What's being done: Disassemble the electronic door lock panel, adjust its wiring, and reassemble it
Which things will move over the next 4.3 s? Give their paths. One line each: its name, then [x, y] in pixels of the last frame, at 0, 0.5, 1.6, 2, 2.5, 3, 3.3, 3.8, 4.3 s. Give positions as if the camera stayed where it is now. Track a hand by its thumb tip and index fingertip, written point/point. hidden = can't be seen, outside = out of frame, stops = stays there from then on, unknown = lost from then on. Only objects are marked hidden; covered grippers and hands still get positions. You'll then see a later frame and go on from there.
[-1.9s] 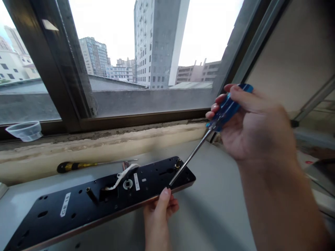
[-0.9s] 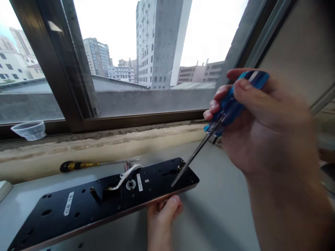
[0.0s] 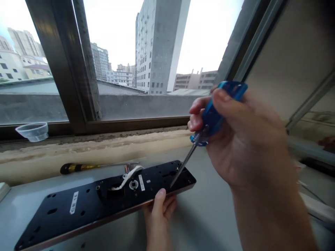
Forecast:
blue-handled screwdriver: [205, 130] [199, 133] [215, 136] [217, 139] [217, 138] [198, 136] [202, 137] [205, 142] [202, 136]
black door lock panel: [111, 197] [111, 196] [111, 197] [110, 196] [112, 196] [112, 195] [116, 193] stops
right hand: [222, 87]/[212, 97] [227, 83]/[205, 90] [233, 84]/[230, 95] [236, 80]/[230, 95] [230, 83]/[237, 98] [217, 92]/[215, 101] [220, 90]/[217, 99] unknown

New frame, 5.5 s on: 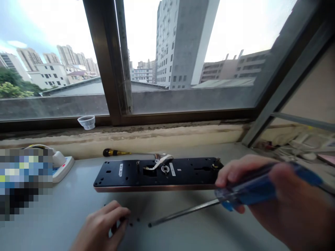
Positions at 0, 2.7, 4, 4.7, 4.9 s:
blue-handled screwdriver: [233, 196] [324, 124] [230, 115] [220, 115] [208, 112]
small black screw: [150, 225] [206, 163] [182, 152] stops
right hand: [278, 171]/[236, 183] outside [242, 76]/[240, 88] [231, 71]/[223, 95] [243, 65]/[210, 84]

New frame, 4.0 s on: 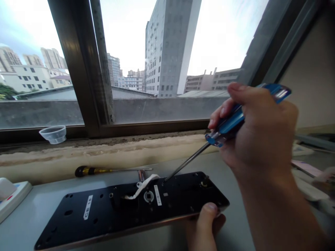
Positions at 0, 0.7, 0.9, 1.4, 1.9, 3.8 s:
blue-handled screwdriver: [220, 134] [209, 134] [194, 130] [179, 127] [190, 131] [178, 132]
small black screw: [165, 181] [163, 183] [163, 184] [160, 184] [159, 186] [154, 188]
left hand: [207, 203]/[199, 197] [209, 201]/[205, 201] [210, 202]/[207, 200] [216, 208]/[212, 196] [211, 201]/[209, 195] [216, 201]/[216, 196]
right hand: [230, 88]/[229, 102] [219, 81]/[210, 109] [233, 74]/[194, 96] [187, 88]/[184, 96] [197, 80]/[196, 95] [173, 87]/[187, 93]

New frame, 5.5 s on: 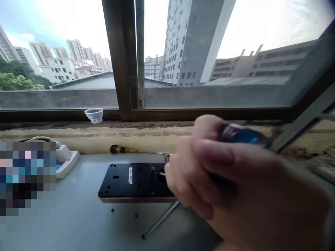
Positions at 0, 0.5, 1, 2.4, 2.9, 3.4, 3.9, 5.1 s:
blue-handled screwdriver: hidden hidden [272, 105] [236, 114] [236, 114] [251, 110] [242, 115] [242, 117]
small black screw: hidden hidden [176, 154] [173, 160] [173, 161] [177, 159] [174, 159] [177, 158]

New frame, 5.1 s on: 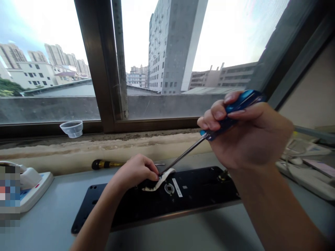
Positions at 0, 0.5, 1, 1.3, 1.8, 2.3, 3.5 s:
blue-handled screwdriver: [210, 133] [212, 132] [201, 127] [170, 123] [164, 125] [168, 122] [164, 125]
small black screw: [159, 176] [160, 176] [160, 174] [156, 176] [152, 177] stops
left hand: [157, 179]/[158, 179] [155, 180]/[158, 180] [155, 179]/[158, 180] [149, 176]/[147, 181] [143, 180]/[128, 184] [144, 181]/[129, 188] [143, 181]/[131, 189]
right hand: [232, 115]/[236, 105] [234, 115]/[239, 104] [226, 87]/[210, 93] [160, 88]/[171, 97] [163, 76]/[167, 87] [180, 66]/[170, 84] [173, 71]/[160, 91]

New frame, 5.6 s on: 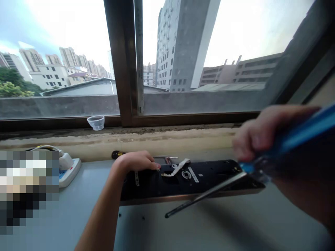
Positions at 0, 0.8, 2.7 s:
blue-handled screwdriver: hidden [218, 208] outside
small black screw: [143, 218] [144, 215] [197, 169]
left hand: [161, 167]/[150, 174] [159, 168]/[151, 174] [202, 170]/[207, 172]

